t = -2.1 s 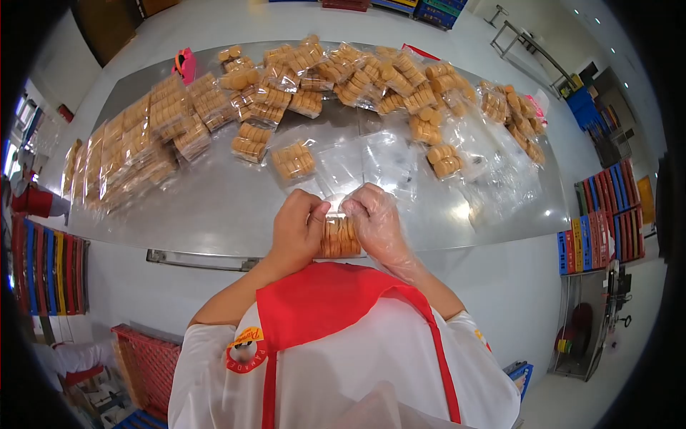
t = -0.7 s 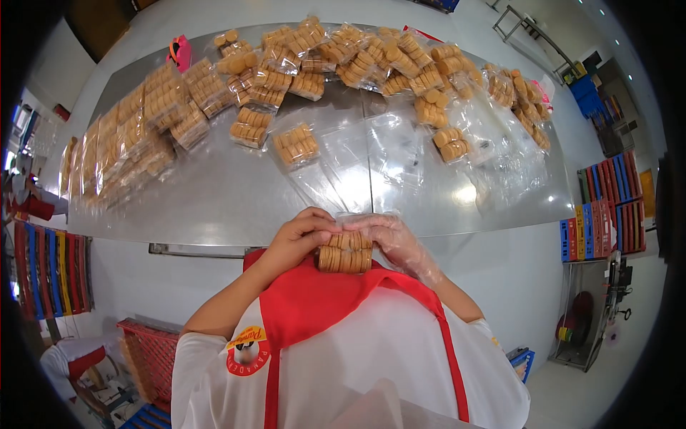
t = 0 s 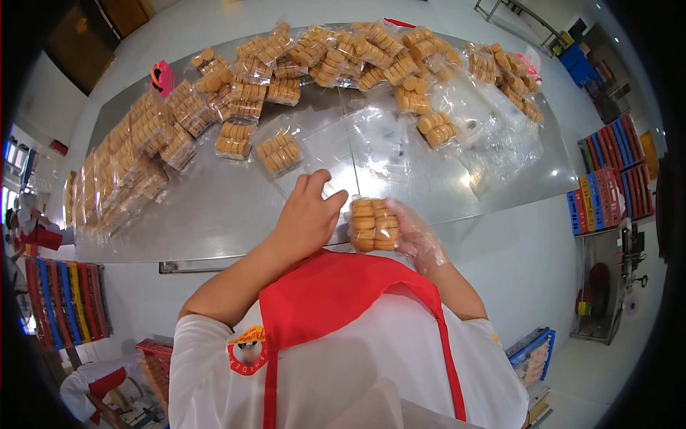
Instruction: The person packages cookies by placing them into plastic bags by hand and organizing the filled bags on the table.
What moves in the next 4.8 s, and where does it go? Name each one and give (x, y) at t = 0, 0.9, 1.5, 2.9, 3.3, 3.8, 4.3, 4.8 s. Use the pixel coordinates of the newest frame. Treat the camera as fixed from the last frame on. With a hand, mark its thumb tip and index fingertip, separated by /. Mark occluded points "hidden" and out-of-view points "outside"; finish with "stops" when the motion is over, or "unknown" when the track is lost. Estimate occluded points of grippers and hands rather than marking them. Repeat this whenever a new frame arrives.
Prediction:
small clear pack of round cookies: (374, 224) (385, 172) (341, 176) (289, 167) (284, 157) (272, 148) (299, 171) (306, 195)
large clear plastic bag holding cookie packs: (289, 161) (314, 187) (319, 181) (286, 167) (284, 160) (272, 150) (292, 163) (301, 185)
left hand: (338, 206)/(343, 193) (344, 167)/(371, 139) (374, 221)/(387, 185) (274, 188)/(253, 167) (277, 172)/(260, 164) (276, 195)/(274, 177) (251, 134)/(250, 133) (289, 212)/(267, 177)
right hand: (380, 202)/(358, 204) (371, 199)/(388, 142) (352, 184)/(344, 183) (302, 197)/(304, 197) (280, 180)/(275, 182) (304, 218)/(306, 213) (391, 207)/(386, 213) (318, 202)/(323, 171)

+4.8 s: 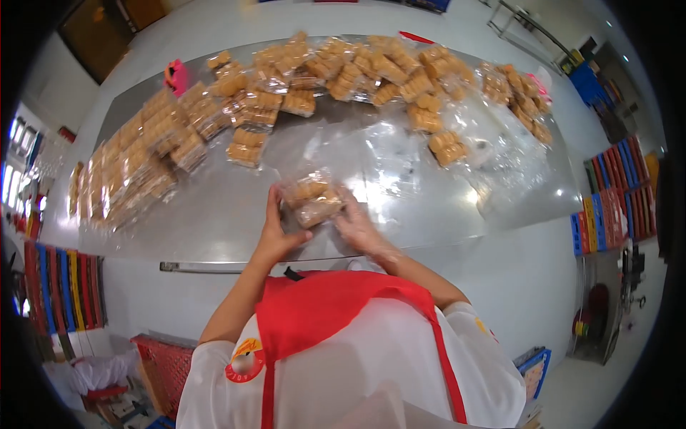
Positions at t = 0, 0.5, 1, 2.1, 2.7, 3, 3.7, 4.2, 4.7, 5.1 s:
small clear pack of round cookies: (316, 208) (289, 175) (289, 177) (289, 177) (289, 177) (289, 177) (289, 177) (289, 177) (289, 177) hidden
large clear plastic bag holding cookie packs: (312, 198) (290, 164) (287, 164) (287, 164) (287, 164) (287, 164) (287, 164) (287, 164) (283, 163) (277, 181)
small clear pack of round cookies: (447, 148) (447, 144) (439, 170) (383, 246) (316, 250) (310, 254) (322, 257) (352, 206) (267, 87) (290, 140)
left hand: (298, 223)/(278, 187) (279, 194)/(266, 179) (272, 221)/(272, 213) (403, 196)/(410, 192) (295, 227)/(296, 228) (287, 233)/(284, 233) (318, 264)/(305, 246) (314, 226)/(315, 224) (250, 130)/(256, 118) (263, 156)/(281, 113)
right hand: (328, 216)/(334, 185) (429, 164)/(447, 142) (437, 193)/(455, 172) (436, 230)/(427, 191) (311, 217)/(310, 223) (304, 223)/(305, 226) (326, 227)/(319, 245) (371, 188)/(340, 173) (249, 104)/(245, 54) (303, 162)/(290, 140)

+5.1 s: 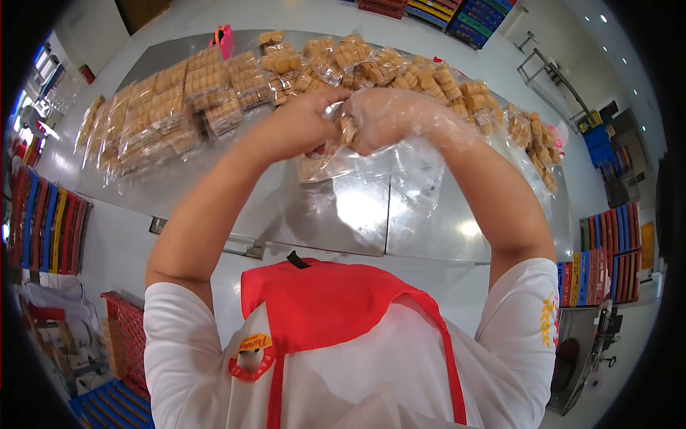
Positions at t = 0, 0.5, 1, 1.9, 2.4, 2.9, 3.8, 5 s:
large clear plastic bag holding cookie packs: (325, 163) (339, 153) (345, 153) stops
small clear pack of round cookies: (346, 129) (330, 131) (341, 130) stops
small clear pack of round cookies: (394, 91) (394, 91) (394, 91) (403, 120) (364, 225) (361, 251) (357, 262) (422, 237)
left hand: (333, 133)/(353, 100) (350, 208)/(382, 174) (302, 206)/(305, 180) (293, 189)/(294, 179) (373, 214)/(358, 180) (346, 208)/(342, 211) (338, 254)/(351, 242) (374, 250)/(390, 237)
right hand: (362, 151)/(350, 128) (332, 170)/(319, 146) (379, 232)/(373, 223) (414, 113)/(424, 110) (388, 204)/(377, 189) (379, 210)/(372, 215) (376, 247)/(361, 239) (439, 240)/(427, 214)

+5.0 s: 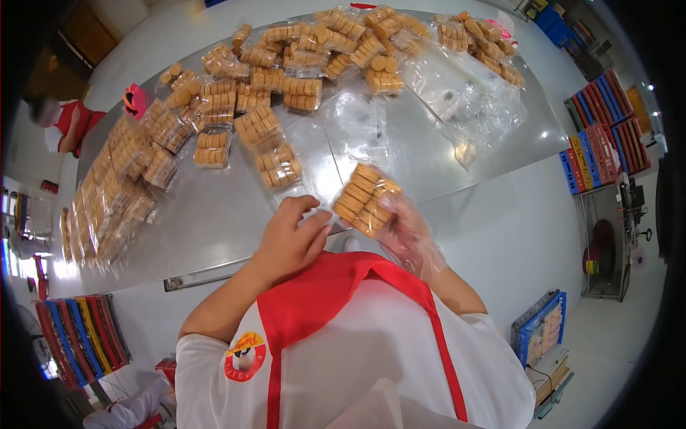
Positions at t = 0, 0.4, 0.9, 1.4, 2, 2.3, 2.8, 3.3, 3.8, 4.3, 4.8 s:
large clear plastic bag holding cookie packs: (270, 150) (270, 150) (282, 149) (306, 161) (301, 163) (281, 165) (280, 162) (251, 158) (252, 161) (229, 180) (253, 180)
small clear pack of round cookies: (258, 128) (258, 128) (265, 131) (282, 142) (281, 144) (260, 149) (261, 146) (239, 138) (235, 142) (208, 163) hidden
small clear pack of round cookies: (367, 199) (333, 236) (345, 194) (331, 174) (319, 176) (298, 175) (296, 172) (261, 171) (264, 171) (243, 190) hidden
left hand: (322, 234)/(329, 215) (294, 213)/(299, 193) (327, 207)/(337, 178) (360, 209)/(368, 187) (371, 224)/(375, 207) (349, 212)/(359, 193) (270, 169)/(260, 157) (241, 176)/(239, 171) (238, 233)/(241, 223) (222, 246)/(227, 235) (278, 341)/(280, 342)
right hand: (379, 198)/(364, 172) (337, 231)/(323, 221) (345, 188)/(333, 172) (348, 182)/(337, 170) (341, 183)/(329, 178) (336, 201)/(328, 197) (315, 161)/(305, 150) (286, 177)/(282, 157) (300, 170)/(292, 170) (267, 214)/(271, 178) (288, 188)/(289, 171)

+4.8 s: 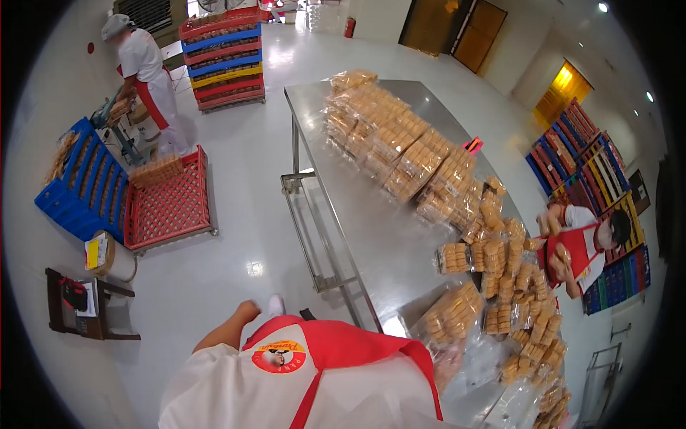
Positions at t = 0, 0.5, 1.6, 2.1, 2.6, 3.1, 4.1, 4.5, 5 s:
large clear plastic bag holding cookie packs: (450, 315) (356, 258) (284, 94) (338, 97) (352, 80) stops
left hand: (259, 313)/(257, 313) (214, 278)/(213, 280) (272, 83)/(282, 90) (321, 93)/(328, 95) (321, 61)/(326, 57) (225, 125)/(230, 161) (470, 124)/(451, 133) (592, 383)/(586, 381) (487, 416)/(470, 422)
right hand: (451, 346)/(454, 337) (390, 274)/(381, 265) (289, 106)/(290, 107) (331, 226)/(331, 229) (209, 305)/(209, 307) (244, 383)/(242, 381) (301, 398)/(300, 398) (371, 428)/(367, 425) (371, 421)/(368, 420)

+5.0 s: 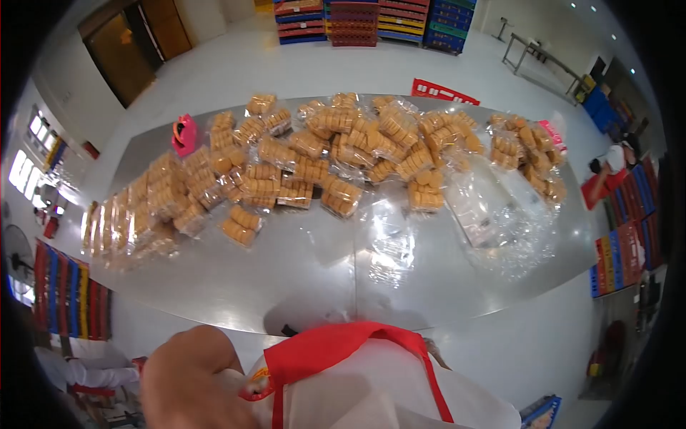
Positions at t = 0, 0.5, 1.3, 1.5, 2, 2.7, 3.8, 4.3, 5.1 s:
empty clear plastic bag: (325, 245) (333, 247) (321, 285) (251, 317) (173, 298) (176, 321) (174, 328) (182, 310) (228, 301)
left hand: outside (344, 258)/(345, 250) (304, 309)/(298, 306) (219, 317)/(217, 313) (146, 290)/(155, 302) (151, 322)/(162, 324) (148, 327)/(160, 329) (173, 325)/(172, 328) (198, 305)/(208, 283)
right hand: (412, 346)/(411, 347) (407, 343)/(406, 346) (341, 326)/(351, 309) (248, 320)/(259, 311) (156, 313)/(163, 315) (159, 317)/(160, 315) (152, 318)/(151, 322) (160, 328)/(160, 319) (216, 323)/(201, 319)

